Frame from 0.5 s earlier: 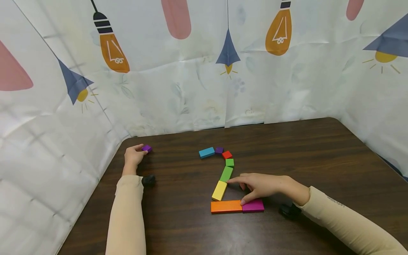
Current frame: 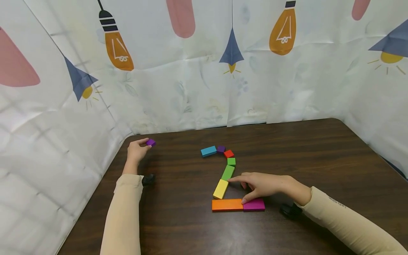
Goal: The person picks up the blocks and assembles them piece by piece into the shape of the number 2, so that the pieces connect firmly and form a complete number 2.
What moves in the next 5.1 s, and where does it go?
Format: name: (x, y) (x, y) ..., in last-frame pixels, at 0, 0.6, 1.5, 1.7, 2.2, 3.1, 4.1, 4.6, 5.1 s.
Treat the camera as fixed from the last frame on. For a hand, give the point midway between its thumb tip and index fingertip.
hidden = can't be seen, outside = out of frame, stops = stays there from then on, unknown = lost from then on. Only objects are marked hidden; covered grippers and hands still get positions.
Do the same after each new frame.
small bright purple block: (151, 142) (161, 141) (175, 144) (178, 144) (184, 145) (194, 149) (196, 154) stops
left hand: (140, 142) (151, 141) (166, 143) (169, 144) (176, 145) (186, 149) (189, 155) stops

